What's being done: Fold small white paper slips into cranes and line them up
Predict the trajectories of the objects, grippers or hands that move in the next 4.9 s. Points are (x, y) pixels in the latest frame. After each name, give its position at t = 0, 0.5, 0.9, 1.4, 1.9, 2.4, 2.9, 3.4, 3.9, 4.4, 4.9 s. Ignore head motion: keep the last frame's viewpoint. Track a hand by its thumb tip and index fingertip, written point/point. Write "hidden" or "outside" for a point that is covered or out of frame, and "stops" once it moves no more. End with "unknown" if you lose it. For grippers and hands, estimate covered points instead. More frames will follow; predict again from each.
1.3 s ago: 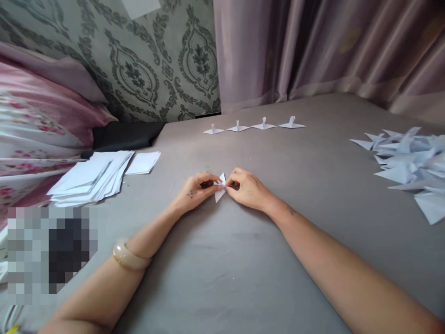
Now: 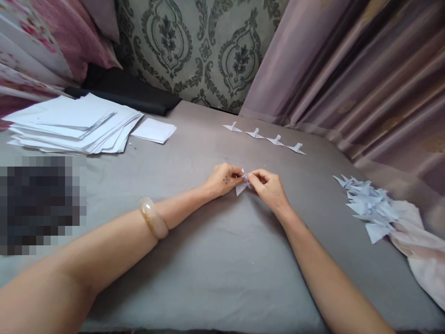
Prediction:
white paper crane: (242, 185) (242, 186) (243, 185) (243, 185) (243, 185) (240, 181) (239, 178) (238, 178) (237, 176) (239, 182) (241, 183)
left hand: (247, 179)/(244, 184) (248, 178)/(249, 180) (247, 179)/(248, 180) (246, 180)/(248, 182) (247, 180)/(247, 183) (245, 173)/(243, 176) (245, 172)/(243, 176) (234, 176)/(231, 177) (227, 173)/(235, 172) (235, 181)/(232, 183) (242, 179)/(242, 181)
right hand: (249, 176)/(247, 180) (248, 173)/(247, 181) (250, 177)/(248, 182) (249, 181)/(250, 184) (250, 181)/(252, 184) (251, 178)/(253, 181) (247, 174)/(244, 175) (256, 177)/(251, 175) (248, 182)/(239, 181) (242, 183)/(241, 186) (249, 181)/(247, 178)

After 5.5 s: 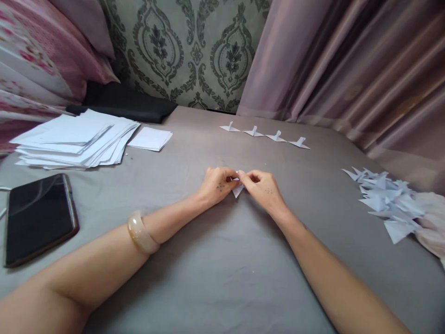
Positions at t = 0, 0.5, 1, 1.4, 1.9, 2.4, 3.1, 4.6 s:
white paper crane: (238, 187) (239, 185) (239, 184) (241, 182) (241, 182) (236, 180) (228, 174) (211, 123)
left hand: (239, 181)/(241, 183) (239, 182)/(244, 183) (241, 181)/(245, 184) (241, 181)/(243, 184) (244, 183)/(244, 184) (237, 174)/(237, 175) (222, 173)/(221, 174) (208, 124)/(205, 126)
right hand: (241, 173)/(242, 184) (242, 182)/(244, 187) (243, 180)/(247, 188) (244, 184)/(250, 188) (245, 183)/(249, 188) (249, 182)/(250, 184) (245, 180)/(240, 179) (246, 182)/(239, 183)

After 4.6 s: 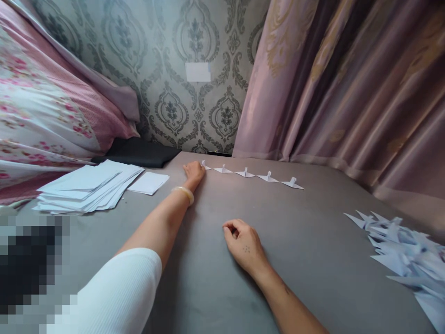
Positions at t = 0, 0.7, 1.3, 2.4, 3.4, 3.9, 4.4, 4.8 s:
small white paper slip: (148, 183) (148, 183) (148, 183) (154, 182) (168, 167) (216, 241) (214, 240) (220, 233)
left hand: (202, 167)/(200, 168) (204, 167)/(200, 168) (182, 156)/(185, 162) (162, 184)/(152, 178) (160, 166)/(164, 163) (210, 228)/(212, 224) (202, 215)/(200, 210) (212, 263)/(213, 238)
right hand: (228, 229)/(221, 229) (227, 229)/(222, 230) (228, 229)/(222, 229) (225, 230)/(223, 229) (229, 224)/(226, 221) (233, 238)/(234, 215) (232, 247)/(225, 242) (236, 244)/(231, 245)

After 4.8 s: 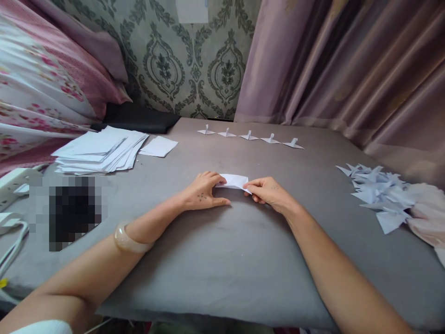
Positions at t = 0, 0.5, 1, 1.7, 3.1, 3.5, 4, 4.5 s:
small white paper slip: (234, 182) (233, 182) (232, 182) (237, 183) (233, 176) (234, 171) (241, 169) (240, 172)
left hand: (230, 201)/(228, 187) (226, 183)/(216, 188) (223, 182)/(216, 183) (231, 191)/(234, 188) (230, 175)/(229, 175) (231, 177)/(232, 172) (235, 179)/(238, 171) (234, 175)/(236, 172)
right hand: (247, 190)/(242, 191) (245, 184)/(251, 194) (244, 184)/(251, 191) (256, 195)/(243, 197) (242, 185)/(233, 177) (235, 185)/(231, 184) (240, 175)/(242, 175) (244, 171)/(254, 163)

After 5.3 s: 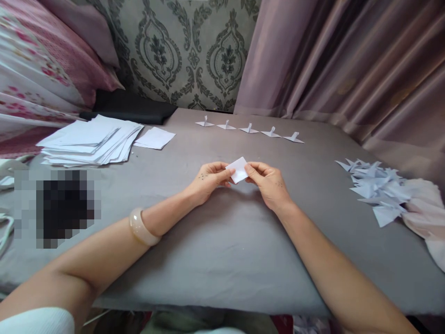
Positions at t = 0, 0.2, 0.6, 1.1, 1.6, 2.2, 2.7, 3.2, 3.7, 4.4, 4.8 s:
small white paper slip: (238, 170) (238, 171) (239, 178) (240, 180) (241, 178) (241, 181) stops
left hand: (237, 170)/(237, 171) (233, 170)/(234, 171) (228, 181)/(236, 179) (232, 181)/(234, 184) (235, 177)/(232, 184) (232, 183)/(233, 187) (236, 179)/(232, 184) (237, 180)/(232, 183) (238, 180)/(231, 184) (239, 179)/(236, 181) (227, 186)/(234, 189)
right hand: (245, 166)/(243, 166) (244, 170)/(244, 167) (245, 177)/(245, 176) (251, 188)/(245, 185) (247, 181)/(246, 187) (249, 188)/(246, 190) (250, 184)/(249, 191) (250, 183)/(252, 189) (251, 184)/(252, 190) (253, 186)/(249, 186) (253, 193)/(242, 189)

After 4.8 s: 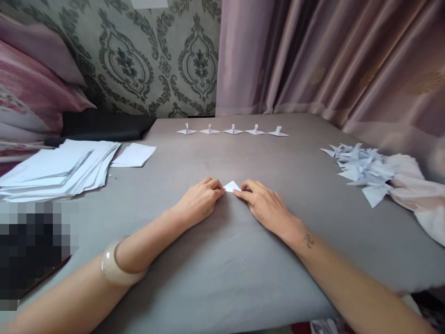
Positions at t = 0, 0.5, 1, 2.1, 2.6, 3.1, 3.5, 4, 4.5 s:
small white paper slip: (232, 186) (233, 188) (237, 185) (235, 184) (237, 184) (236, 187) (232, 185) (236, 192) (226, 180)
left hand: (217, 194)/(226, 196) (214, 195)/(220, 196) (229, 190)/(227, 190) (235, 188)/(233, 185) (235, 186)/(234, 179) (232, 179)/(236, 182) (228, 185)/(234, 180) (238, 192)/(242, 201) (231, 179)/(227, 189)
right hand: (245, 197)/(233, 194) (253, 196)/(241, 199) (252, 194)/(241, 183) (240, 185)/(236, 186) (241, 185)/(245, 194) (236, 190)/(246, 197) (246, 183)/(249, 186) (248, 175)/(244, 174) (237, 181)/(236, 176)

